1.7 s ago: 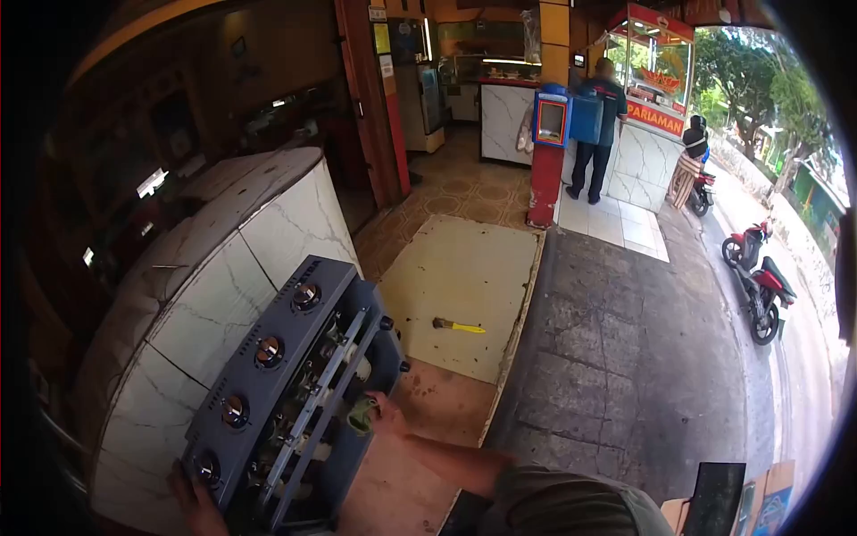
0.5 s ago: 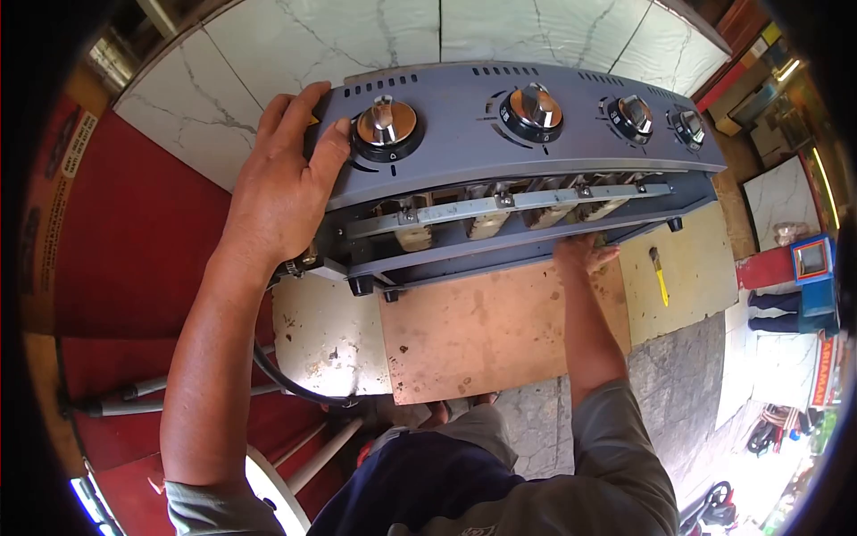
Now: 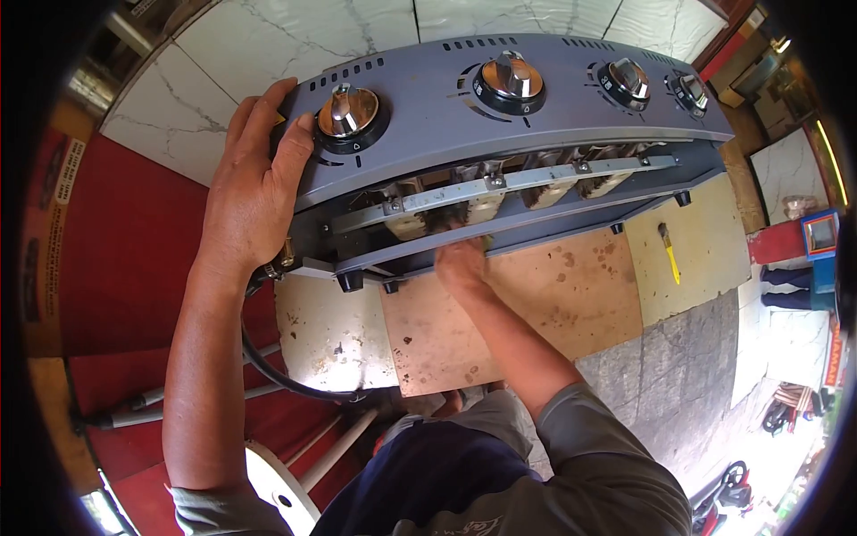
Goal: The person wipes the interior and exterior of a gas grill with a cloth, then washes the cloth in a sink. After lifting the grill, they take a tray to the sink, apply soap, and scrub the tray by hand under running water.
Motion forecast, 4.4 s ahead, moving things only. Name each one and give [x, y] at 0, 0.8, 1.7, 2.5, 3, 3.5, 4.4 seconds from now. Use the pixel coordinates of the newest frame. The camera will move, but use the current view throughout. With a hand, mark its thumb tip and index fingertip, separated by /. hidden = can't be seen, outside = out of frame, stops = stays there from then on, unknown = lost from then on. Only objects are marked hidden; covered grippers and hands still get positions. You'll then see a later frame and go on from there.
green cloth: [474, 243] [529, 235] [558, 220] [540, 235] [461, 261] [498, 270] [522, 249]
right hand: [439, 241]/[443, 224] [547, 235]/[534, 232] [579, 233]/[571, 226] [530, 239]/[526, 235] [455, 273]/[442, 264] [528, 290]/[514, 274] [487, 245]/[477, 232]

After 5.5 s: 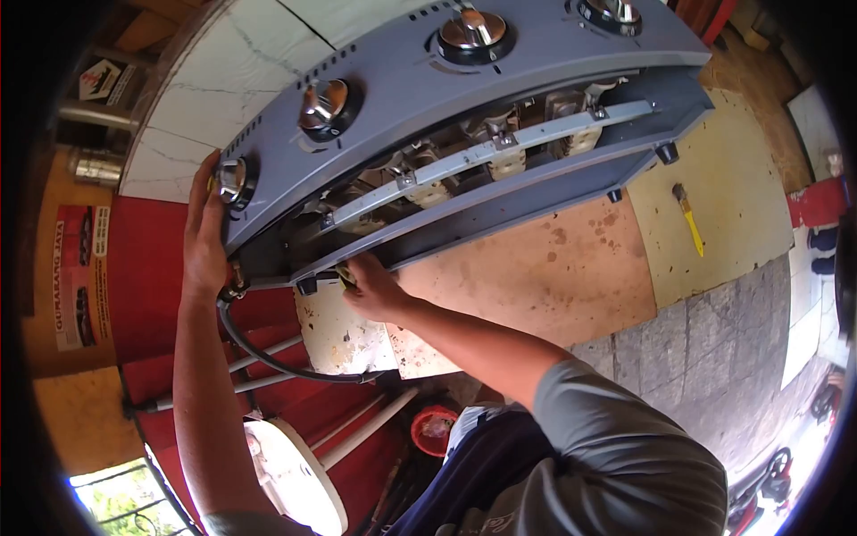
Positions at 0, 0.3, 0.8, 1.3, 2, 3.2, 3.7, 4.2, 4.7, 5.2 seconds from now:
green cloth: [347, 276] [382, 271] [451, 295] stops
right hand: [356, 274]/[348, 258] [398, 279]/[383, 260] [468, 218]/[474, 197] [472, 217]/[471, 213] [477, 209]/[478, 205] [445, 244]/[452, 241] [460, 227]/[457, 228] [458, 224]/[457, 222] [479, 256]/[480, 251] [492, 217]/[498, 210]

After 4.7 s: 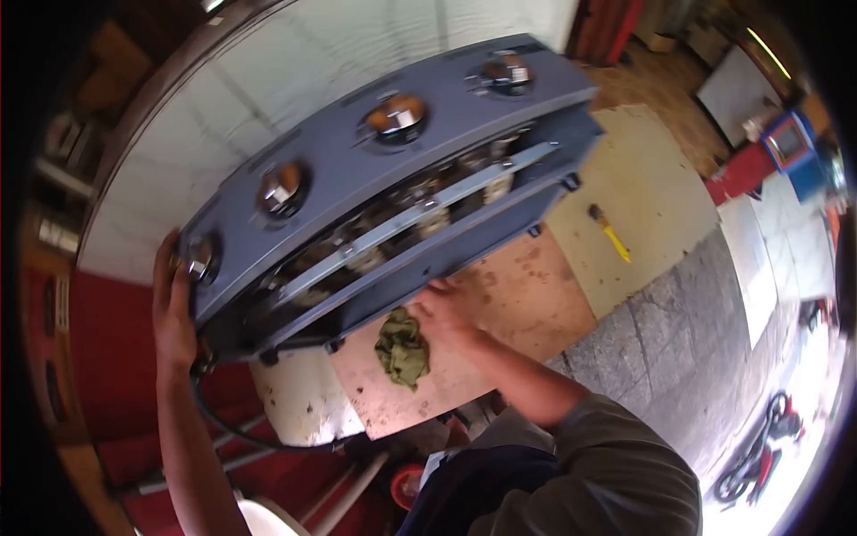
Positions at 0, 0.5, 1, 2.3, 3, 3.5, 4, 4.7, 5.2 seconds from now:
green cloth: [402, 348] [402, 348] [402, 348] [402, 348] [402, 348] [402, 348] [402, 348] [510, 223] [355, 314]
right hand: [420, 310]/[420, 306] [426, 273]/[431, 266] [448, 277]/[446, 275] [452, 280]/[447, 275] [384, 285]/[386, 282] [391, 290]/[393, 282] [419, 326]/[412, 306] [477, 243]/[486, 215] [350, 323]/[343, 317]

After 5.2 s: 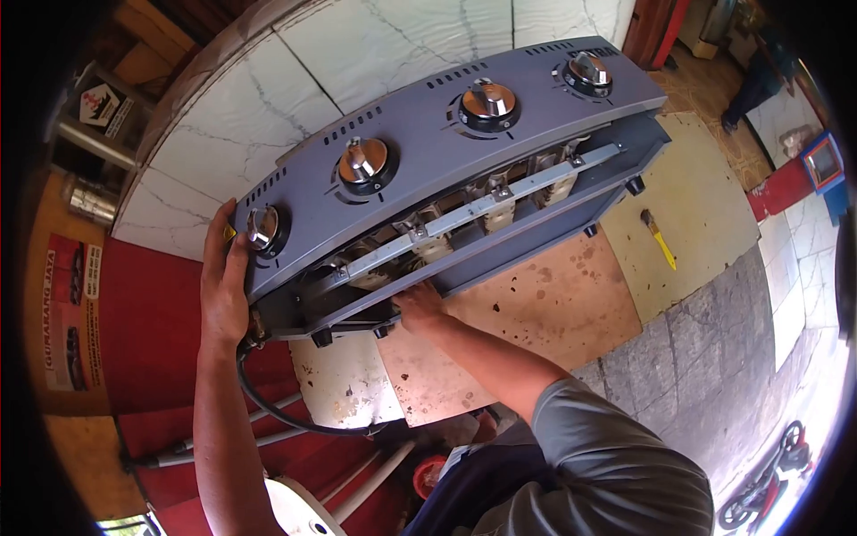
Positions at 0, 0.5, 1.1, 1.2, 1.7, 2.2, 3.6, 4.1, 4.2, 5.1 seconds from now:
green cloth: [406, 300] [471, 267] [575, 209] [574, 210] [485, 256] [543, 266] [560, 294] [576, 200] [476, 186] [330, 195]
right hand: [401, 308]/[394, 302] [488, 266]/[473, 263] [547, 218]/[554, 203] [544, 218]/[552, 203] [493, 256]/[482, 242] [549, 266]/[551, 244] [578, 283]/[570, 268] [577, 203]/[572, 147] [451, 234]/[429, 178] [318, 247]/[304, 236]

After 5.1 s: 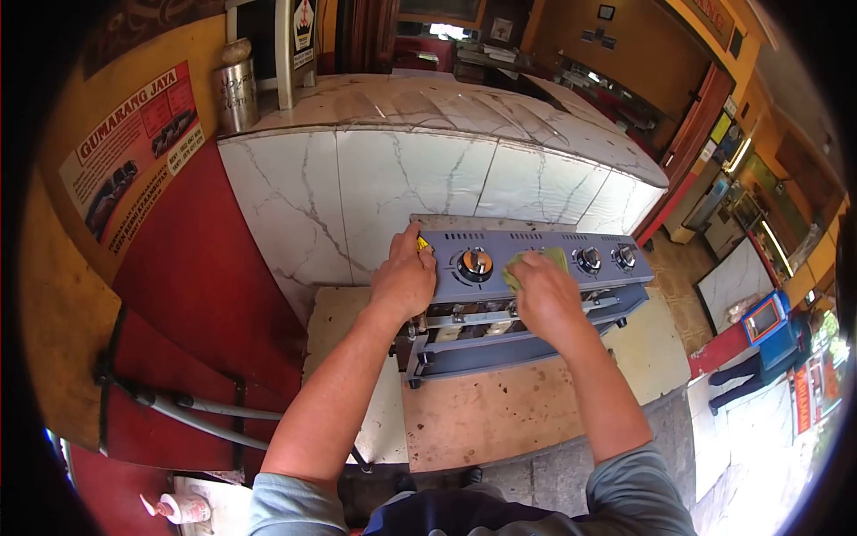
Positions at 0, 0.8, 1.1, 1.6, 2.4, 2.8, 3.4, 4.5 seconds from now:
green cloth: [533, 267] [538, 300] [535, 298] [543, 284] [543, 287] [541, 285] [542, 281] [533, 276]
right hand: [525, 288]/[515, 279] [540, 299]/[541, 283] [545, 293]/[540, 275] [545, 271]/[544, 251] [542, 272]/[544, 256] [539, 269]/[546, 252] [533, 264]/[541, 247] [529, 251]/[530, 230]

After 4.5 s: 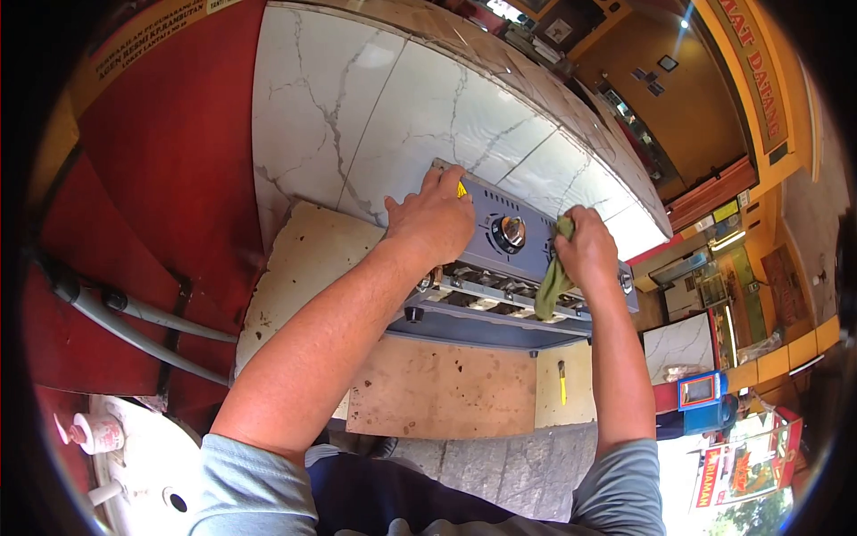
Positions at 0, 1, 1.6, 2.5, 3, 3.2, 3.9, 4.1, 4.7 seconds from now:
green cloth: [556, 268] [530, 267] [508, 261] [621, 321] [522, 342] [509, 429] [184, 535] [168, 519] [144, 505]
left hand: [462, 203]/[452, 175] [463, 200]/[453, 170] [462, 200]/[454, 171] [470, 193]/[466, 171] [484, 220]/[468, 168] [544, 442]/[520, 377] outside/[159, 534] [167, 519]/[154, 510] [153, 508]/[134, 492]
right hand: [561, 242]/[569, 223] [544, 240]/[548, 229] [529, 229]/[542, 224] [628, 310]/[632, 306] [533, 341]/[541, 321] [512, 414]/[512, 398] unknown

